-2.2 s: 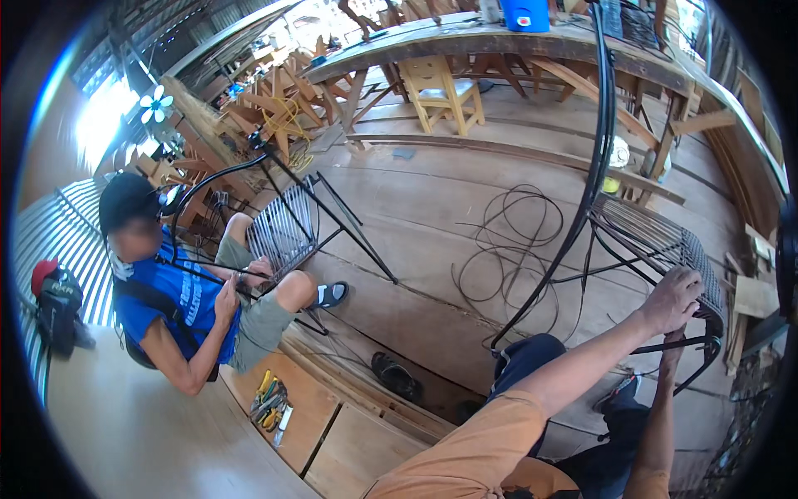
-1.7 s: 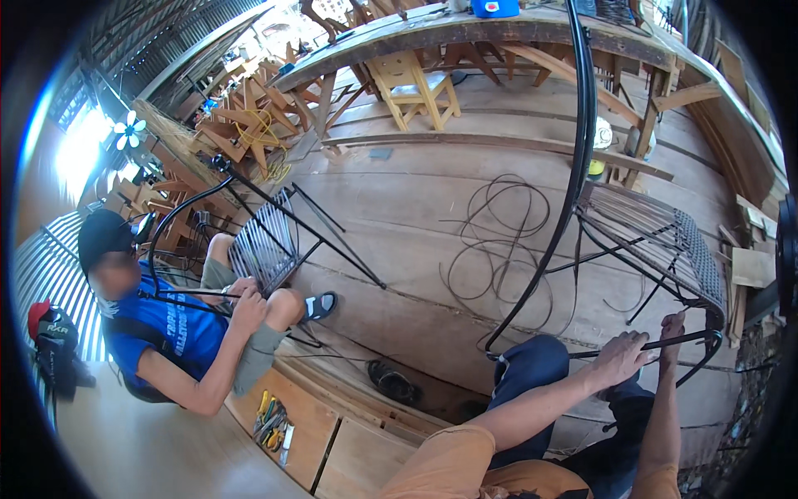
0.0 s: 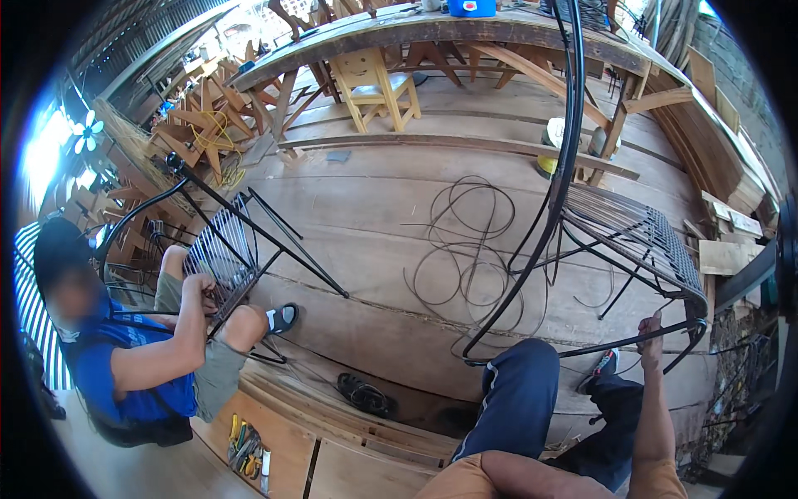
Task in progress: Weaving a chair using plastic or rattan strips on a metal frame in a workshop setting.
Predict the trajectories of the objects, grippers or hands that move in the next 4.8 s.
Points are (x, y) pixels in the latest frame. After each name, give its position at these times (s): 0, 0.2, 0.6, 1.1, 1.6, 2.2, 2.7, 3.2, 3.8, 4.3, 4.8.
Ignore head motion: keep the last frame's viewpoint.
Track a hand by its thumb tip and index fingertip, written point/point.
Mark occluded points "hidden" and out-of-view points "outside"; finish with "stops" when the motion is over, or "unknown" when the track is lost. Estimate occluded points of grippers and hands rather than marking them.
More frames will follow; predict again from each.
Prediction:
right hand: (661, 313)/(644, 330) (660, 312)/(643, 330) (660, 314)/(641, 330) (659, 314)/(638, 330) (657, 315)/(638, 332) (658, 313)/(639, 332) (640, 336)/(636, 336) (640, 333)/(635, 334) (658, 308)/(640, 323) (655, 310)/(637, 325) (625, 329)/(623, 328)

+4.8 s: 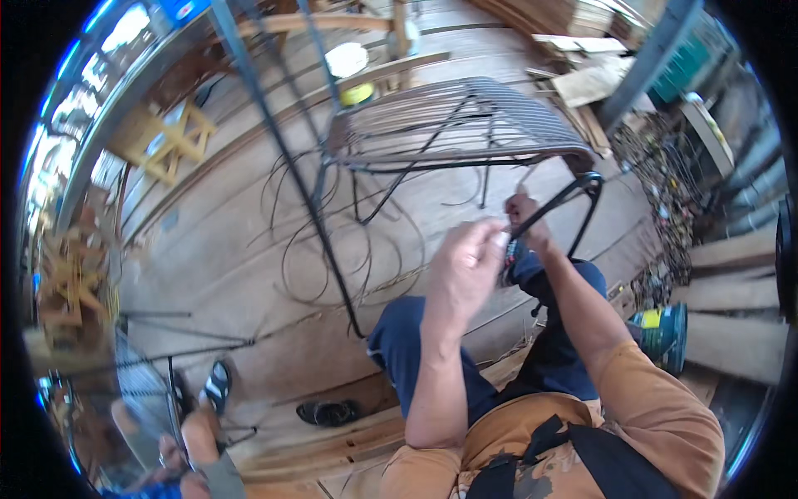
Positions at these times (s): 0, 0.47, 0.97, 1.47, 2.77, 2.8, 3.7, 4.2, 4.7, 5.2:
black metal chair with half-woven seat: (424, 131) (445, 127) (462, 126) (454, 125) (477, 131) (477, 131) (428, 128) stops
brown plastic weaving strip: (524, 182) (494, 176) (512, 173) (513, 168) (494, 183) (496, 188) (520, 181) (540, 182) (516, 182) (500, 172)
left hand: (505, 238)/(500, 230) (514, 188)/(514, 154) (517, 172)/(507, 160) (521, 169)/(512, 159) (518, 192)/(520, 185) (517, 199)/(520, 192) (507, 181)/(511, 162) (527, 159)/(516, 151) (508, 168)/(500, 166) (505, 158)/(503, 158)
right hand: (510, 214)/(508, 213) (502, 188)/(493, 192) (506, 177)/(496, 188) (501, 174)/(493, 179) (516, 185)/(502, 188) (520, 182)/(505, 185) (522, 199)/(514, 194) (539, 195)/(528, 199) (505, 182)/(499, 195) (496, 160)/(497, 152)

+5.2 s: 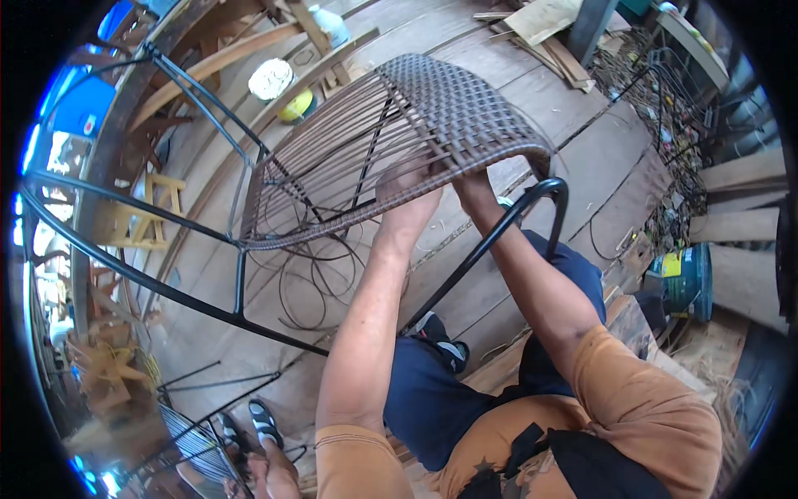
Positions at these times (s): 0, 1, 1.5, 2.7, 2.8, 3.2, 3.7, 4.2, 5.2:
black metal chair with half-woven seat: (337, 162) (340, 170) (337, 164) (338, 162) (338, 162) (338, 162) (334, 167) (330, 160) (344, 177)
brown plastic weaving strip: (446, 168) (458, 184) (461, 193) (433, 213) (419, 268) (384, 303) (395, 145) (366, 247) (344, 124)
left hand: (439, 159)/(440, 157) (421, 253)/(413, 250) (446, 178)/(435, 163) (453, 232)/(457, 219) (457, 278)/(464, 261) (452, 403)/(427, 376) (425, 191)/(419, 165) (442, 171)/(435, 154) (434, 160)/(439, 155)
right hand: (442, 151)/(443, 138) (464, 195)/(458, 208) (472, 212)/(468, 233) (487, 269)/(486, 261) (495, 263)/(491, 245) (465, 184)/(443, 173) (421, 131)/(420, 156) (370, 198)/(396, 203) (362, 76)/(369, 102)

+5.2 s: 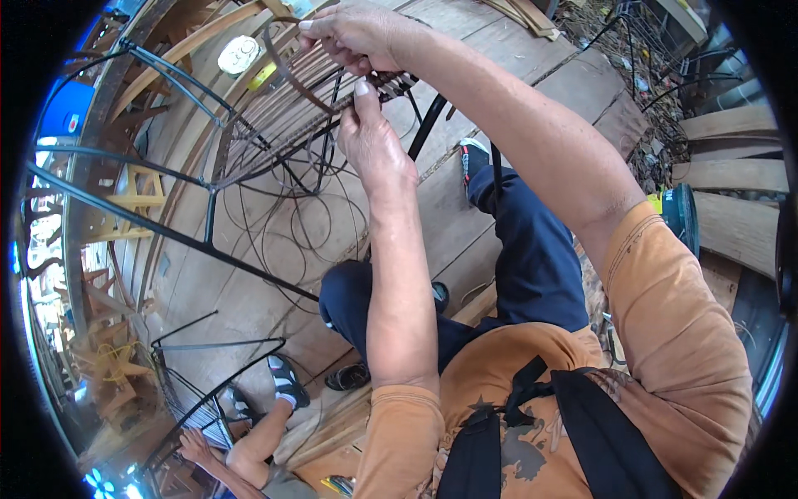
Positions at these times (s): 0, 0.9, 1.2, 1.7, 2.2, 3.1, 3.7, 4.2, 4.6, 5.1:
black metal chair with half-woven seat: (287, 110) (271, 119) (273, 122) (263, 142) (289, 113) (312, 155) (360, 154) (416, 126) (423, 155) (400, 163)
brown plastic weaving strip: (284, 69) (302, 78) (313, 58) (323, 56) (346, 67) (388, 189) (433, 204) (412, 190) (376, 213) (382, 206)
left hand: (361, 83)/(371, 84) (395, 106)/(379, 91) (420, 180)/(390, 160) (412, 134)/(386, 123) (365, 86)/(376, 98) (435, 206)/(440, 203) (455, 228)/(465, 226) (413, 222)/(424, 232) (384, 245)/(386, 246) (400, 227)/(405, 236)
right hand: (296, 30)/(304, 49) (308, 35)/(313, 53) (310, 31)/(315, 44) (315, 27)/(319, 38) (322, 48)/(317, 40) (360, 21)/(370, 20) (422, 34)/(425, 35) (532, 68)/(542, 73) (555, 121)/(564, 132) (428, 212)/(406, 187)

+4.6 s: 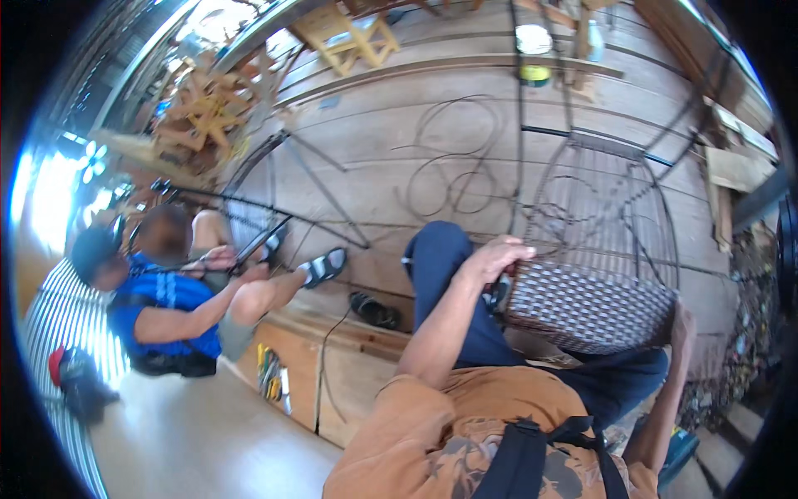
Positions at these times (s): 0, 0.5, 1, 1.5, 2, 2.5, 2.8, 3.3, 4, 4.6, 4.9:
black metal chair with half-woven seat: (596, 231) (567, 221) (535, 232) (509, 124) (555, 122) (518, 125) (507, 126) (383, 144) stops
brown plastic weaving strip: (542, 231) (554, 230) (553, 231) (577, 190) (564, 206) hidden hidden hidden hidden hidden hidden
black metal chair with parallel strips: (249, 200) (249, 200) (249, 200) (249, 200) (249, 200) (249, 200) (252, 197) (264, 205) (253, 200) (262, 203) (268, 202)
left hand: (528, 253)/(525, 256) (550, 253)/(545, 262) (543, 260)/(539, 265) (568, 246)/(556, 227) (509, 266)/(502, 262) (298, 273)/(302, 274) (244, 250)/(245, 251) (258, 259)/(260, 263) (238, 257)/(243, 258) (252, 259)/(253, 259) (260, 265)/(265, 267)
right hand: (677, 298)/(673, 312) (579, 261)/(580, 235) (575, 224)/(572, 233) (595, 202)/(597, 214) (569, 205)/(575, 218) (626, 212)/(631, 218) (654, 160)/(656, 166) (604, 112)/(607, 115) (533, 125)/(529, 114) (245, 240)/(245, 240) (251, 239)/(252, 240)

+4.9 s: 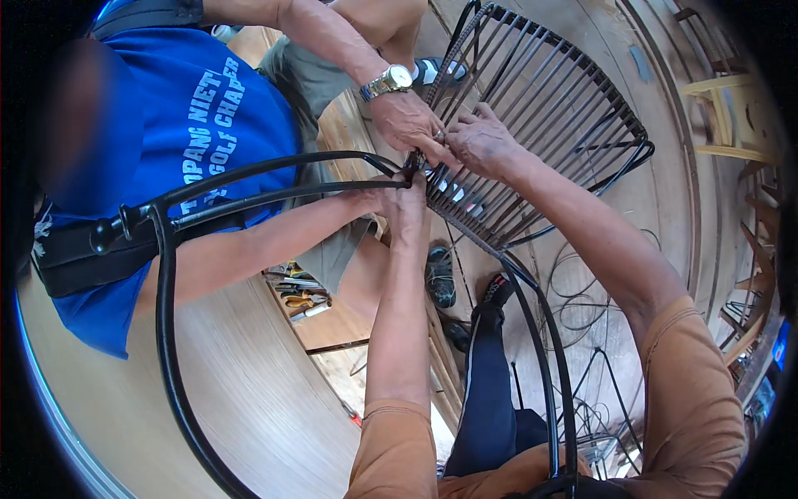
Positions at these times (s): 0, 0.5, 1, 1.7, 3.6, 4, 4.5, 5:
black metal chair with parallel strips: (530, 131) (524, 128) (517, 135) (510, 129) (512, 145) (515, 149) (508, 153) (508, 150)
left hand: (417, 173)/(417, 175) (417, 173)/(419, 182) (412, 173)/(411, 187) (403, 176)/(401, 191) (401, 197)/(402, 187) (411, 198)/(409, 186) (409, 198)/(408, 186) (420, 200)/(411, 183)
right hand: (459, 155)/(455, 149) (445, 168)/(442, 167) (443, 183)/(431, 168) (430, 209)/(423, 175) (433, 171)/(424, 164) (430, 174)/(420, 173) (434, 175)/(423, 174) (443, 181)/(423, 179)

